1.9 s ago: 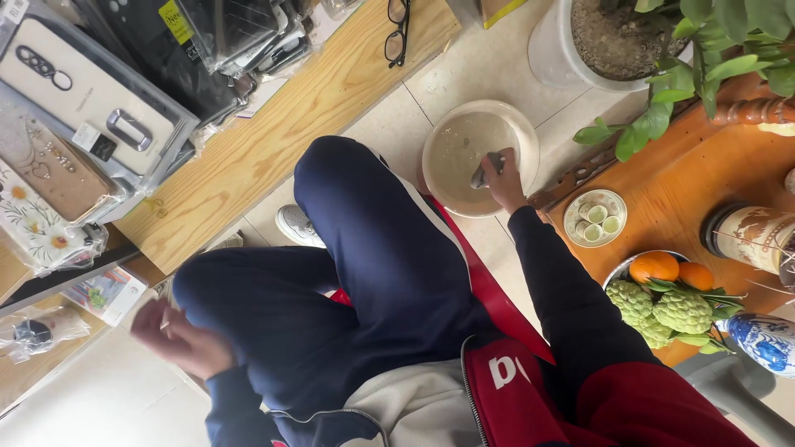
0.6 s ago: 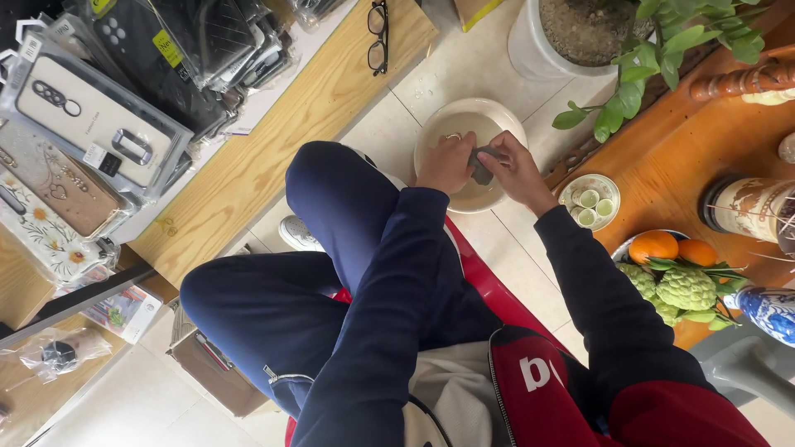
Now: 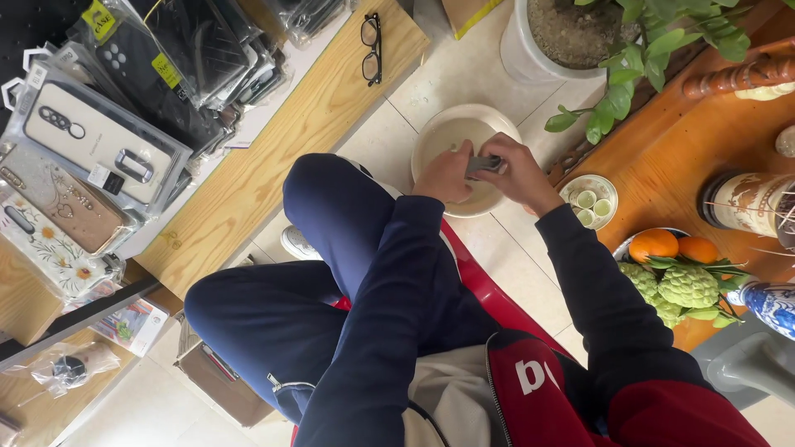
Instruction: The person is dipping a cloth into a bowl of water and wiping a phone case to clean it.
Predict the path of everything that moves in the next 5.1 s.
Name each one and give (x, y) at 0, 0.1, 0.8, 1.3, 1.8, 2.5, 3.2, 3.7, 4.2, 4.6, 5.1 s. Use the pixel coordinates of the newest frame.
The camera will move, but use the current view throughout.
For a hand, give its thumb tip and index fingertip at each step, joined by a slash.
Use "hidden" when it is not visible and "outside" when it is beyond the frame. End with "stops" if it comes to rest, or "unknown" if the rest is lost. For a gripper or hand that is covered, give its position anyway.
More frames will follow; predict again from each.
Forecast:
small gray cloth: (482, 165) (482, 167) (499, 182) (483, 177) (487, 165) (512, 171) (493, 175) (485, 163) (486, 167) (508, 175) (500, 174)
left hand: (468, 187)/(468, 153) (469, 187)/(466, 158) (492, 163)/(492, 166) (475, 183)/(469, 177) (474, 148)/(469, 173) (497, 156)/(488, 163) (498, 159)/(487, 169) (483, 149)/(472, 173) (479, 150)/(470, 174) (500, 163)/(502, 166) (496, 159)/(491, 165)
right hand: (474, 179)/(484, 168) (472, 179)/(482, 167) (487, 202)/(476, 192) (488, 188)/(477, 160) (485, 176)/(480, 144) (507, 180)/(487, 152) (479, 185)/(477, 168) (487, 165)/(486, 146) (489, 184)/(481, 147) (505, 195)/(484, 164) (488, 190)/(498, 182)

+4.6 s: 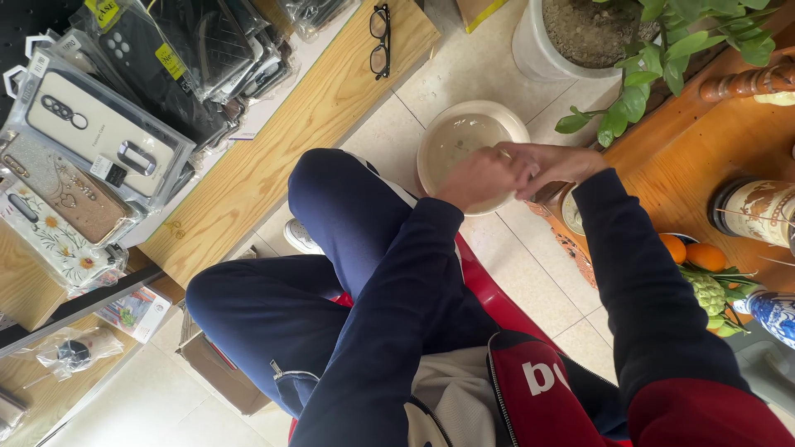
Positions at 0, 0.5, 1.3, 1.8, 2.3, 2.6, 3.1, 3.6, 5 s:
small gray cloth: (515, 174) (507, 172) (490, 163) (483, 157) (505, 159) (510, 179) (492, 163) (484, 163) (492, 164)
left hand: (507, 161)/(509, 164) (503, 157)/(498, 163) (490, 146)/(479, 168) (480, 140)/(471, 168) (494, 150)/(491, 161) (502, 162)/(494, 167) (487, 149)/(478, 162) (477, 149)/(472, 168) (484, 154)/(481, 166)
right hand: (512, 195)/(491, 163) (495, 188)/(505, 181) (489, 152)/(489, 145) (488, 152)/(486, 136) (499, 187)/(481, 142) (506, 197)/(515, 191) (484, 170)/(479, 144) (486, 162)/(483, 145) (478, 172)/(482, 150)

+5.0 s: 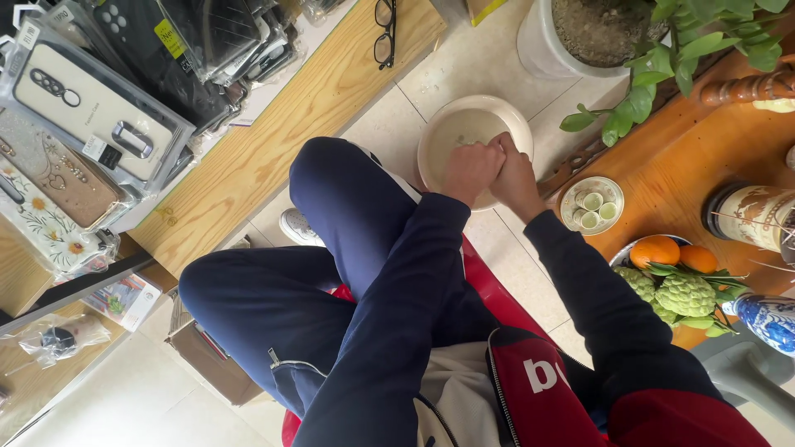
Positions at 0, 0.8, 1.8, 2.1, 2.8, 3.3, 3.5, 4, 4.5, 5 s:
small gray cloth: (498, 163) (490, 166) (516, 171) (521, 179) (502, 166) (494, 166) (493, 168) (492, 168) (494, 168) (496, 163)
left hand: (490, 152)/(486, 164) (483, 156)/(475, 173) (514, 160)/(502, 169) (523, 170)/(511, 170) (497, 153)/(490, 169) (492, 154)/(482, 171) (489, 153)/(481, 171) (488, 152)/(481, 172) (488, 153)/(481, 169) (492, 152)/(486, 165)
right hand: (483, 170)/(489, 148) (487, 162)/(493, 149) (509, 193)/(495, 160) (506, 208)/(521, 199) (486, 170)/(493, 150) (487, 167)/(495, 150) (486, 166)/(493, 152) (486, 164)/(492, 152) (487, 163)/(493, 153) (495, 161)/(497, 146)

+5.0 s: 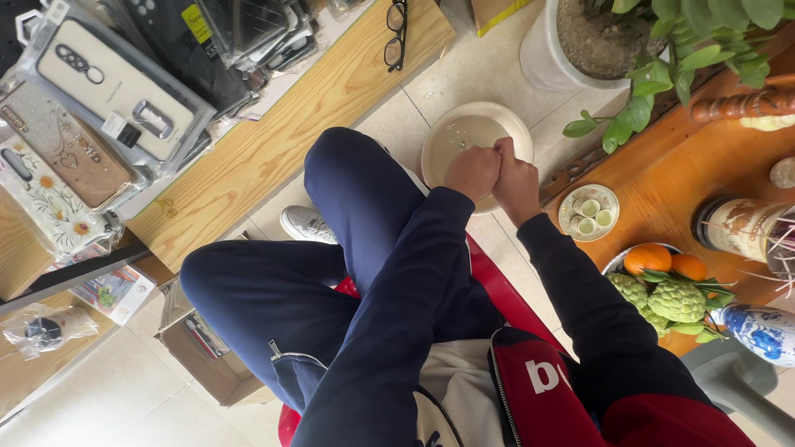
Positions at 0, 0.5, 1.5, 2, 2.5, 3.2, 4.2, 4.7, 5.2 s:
small gray cloth: (497, 166) (494, 138) (258, 191) (255, 196) (253, 212) (459, 202) (477, 159) (501, 167) (486, 157)
left hand: (493, 157)/(486, 169) (415, 165)/(409, 132) (252, 210)/(258, 198) (268, 215)/(263, 202) (273, 221)/(253, 205) (440, 153)/(444, 156) (470, 164)/(464, 157) (486, 140)/(493, 142) (469, 152)/(470, 157)
right hand: (496, 164)/(499, 150) (486, 142)/(487, 120) (251, 211)/(253, 187) (247, 208)/(258, 194) (232, 204)/(256, 207) (438, 199)/(440, 208) (484, 166)/(476, 138) (490, 183)/(472, 166) (484, 161)/(477, 131)

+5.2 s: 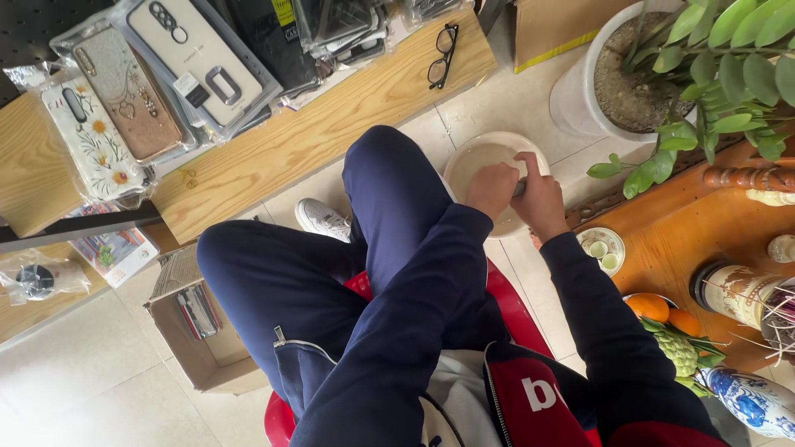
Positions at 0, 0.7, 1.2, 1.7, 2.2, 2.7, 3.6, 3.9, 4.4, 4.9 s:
small gray cloth: (519, 187) (528, 185) (547, 187) (534, 196) (535, 184) (537, 185) (525, 195) (515, 138) (288, 203) (295, 204)
left hand: (502, 181)/(503, 185) (525, 189)/(516, 180) (550, 186)/(541, 183) (543, 181)/(526, 191) (532, 174)/(517, 193) (534, 174)/(518, 193) (528, 176)/(519, 170) (463, 175)/(468, 160) (278, 210)/(293, 196) (274, 207)/(286, 207)
right hand: (518, 191)/(517, 162) (518, 206)/(521, 161) (537, 214)/(524, 165) (522, 202)/(521, 180) (526, 196)/(537, 168) (530, 191)/(540, 168) (508, 200)/(516, 187) (501, 147)/(525, 135) (286, 223)/(289, 194) (303, 189)/(300, 186)

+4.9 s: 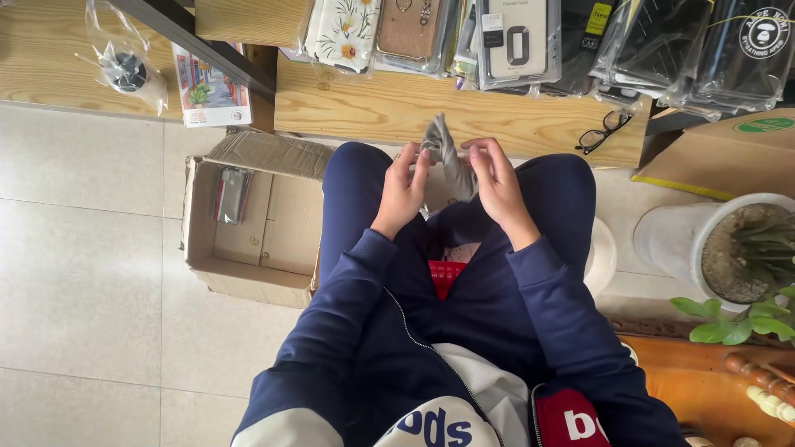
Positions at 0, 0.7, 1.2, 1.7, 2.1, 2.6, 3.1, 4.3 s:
small gray cloth: (445, 161) (453, 168) (453, 163) (454, 157) (437, 164) (447, 165) (447, 175) (455, 175)
left hand: (429, 151)/(433, 158) (445, 162)/(438, 156) (428, 161)/(435, 150) (447, 161)/(435, 152) (428, 148)/(424, 144) (427, 148)/(425, 141) (443, 162)/(434, 154) (444, 176)/(442, 166)
right hand: (465, 153)/(459, 149) (471, 163)/(466, 145) (475, 155)/(476, 139) (472, 147)/(481, 130) (455, 169)/(460, 155) (455, 161)/(461, 148) (467, 153)/(467, 154) (455, 155)/(467, 137)

